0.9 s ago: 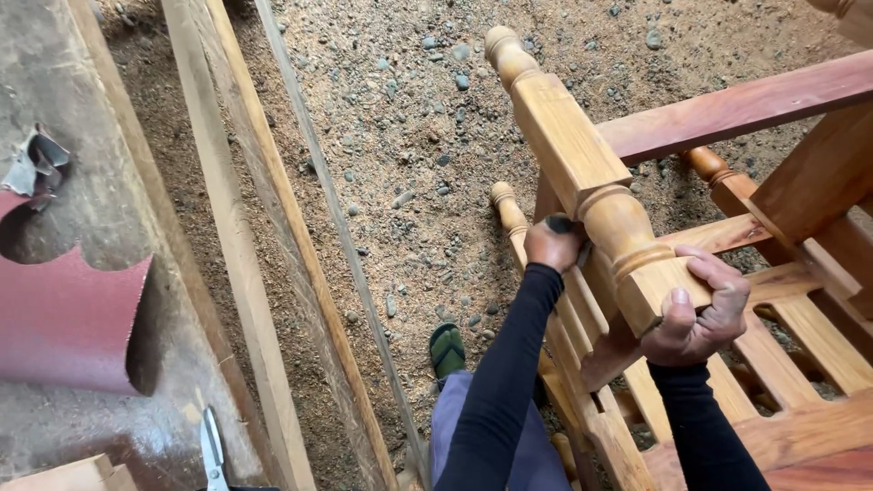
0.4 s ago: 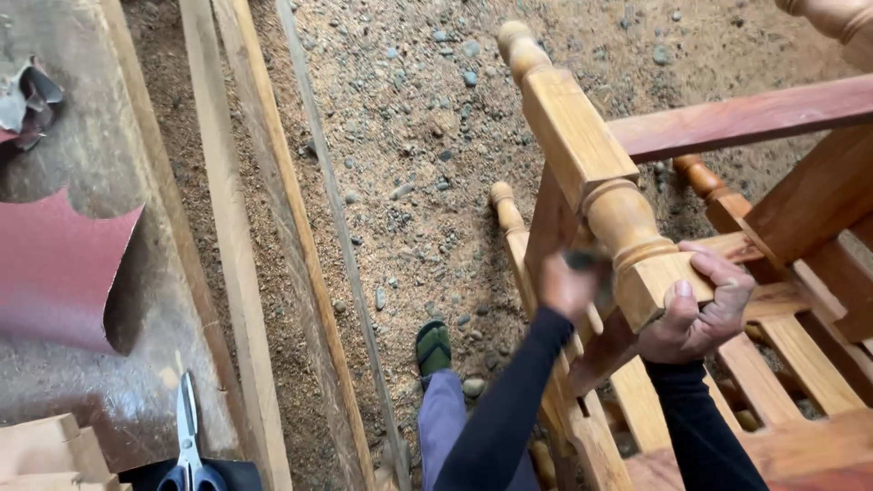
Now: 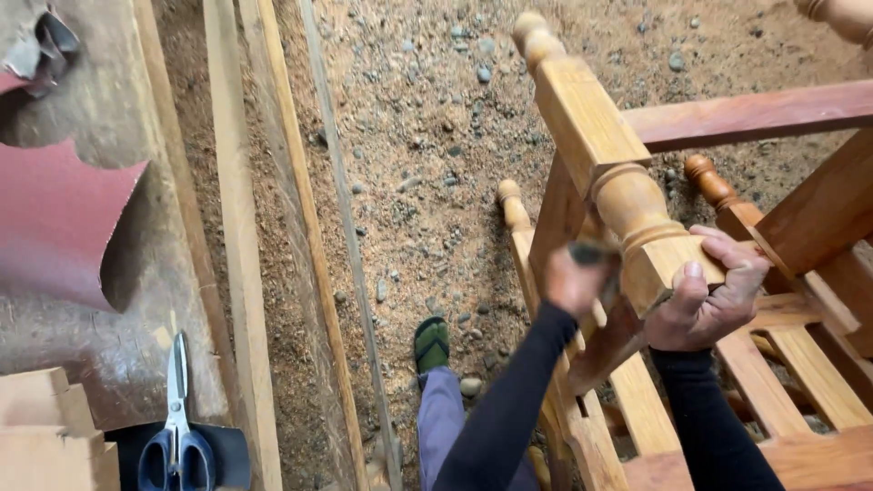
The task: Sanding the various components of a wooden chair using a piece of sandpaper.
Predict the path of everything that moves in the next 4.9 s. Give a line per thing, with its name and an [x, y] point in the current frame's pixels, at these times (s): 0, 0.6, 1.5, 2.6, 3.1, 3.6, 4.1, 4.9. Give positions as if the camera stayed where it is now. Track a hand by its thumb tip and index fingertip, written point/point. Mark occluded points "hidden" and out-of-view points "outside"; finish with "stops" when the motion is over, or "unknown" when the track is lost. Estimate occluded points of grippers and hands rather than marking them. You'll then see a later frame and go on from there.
small folded gray sandpaper piece: [589, 254] [590, 227] [618, 304] [623, 252] [616, 252] [624, 255] hidden hidden
left hand: [600, 248]/[602, 245] [609, 237]/[605, 234] [590, 246]/[596, 234] [619, 267]/[621, 280] [616, 274]/[611, 294] [624, 286]/[642, 295] [604, 317]/[619, 294] [592, 305]/[600, 278]
right hand: [698, 262]/[704, 244] [699, 260]/[705, 240] [713, 256]/[708, 242] [714, 255]/[715, 241] [710, 258]/[707, 247] [716, 257]/[713, 240] [718, 249]/[717, 235] [717, 243]/[716, 232]

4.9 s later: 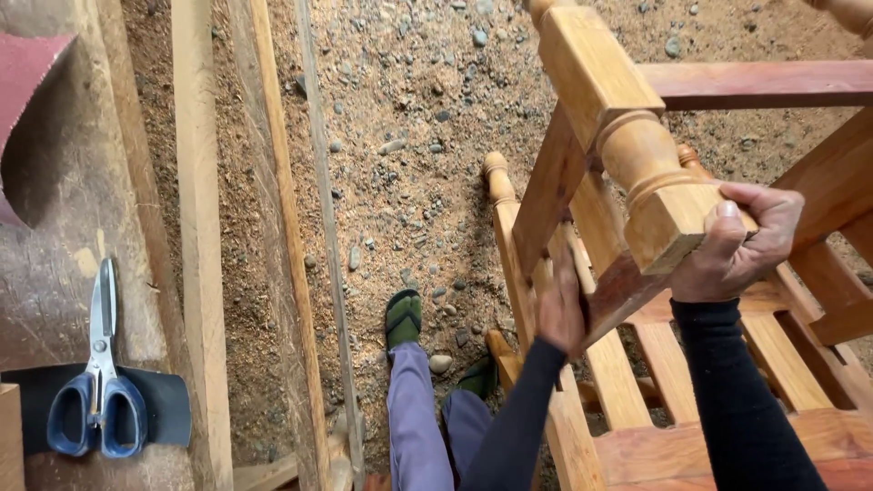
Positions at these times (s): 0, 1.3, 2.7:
left hand: [582, 286]/[590, 260] [583, 295]/[587, 294] [564, 349]/[562, 330]

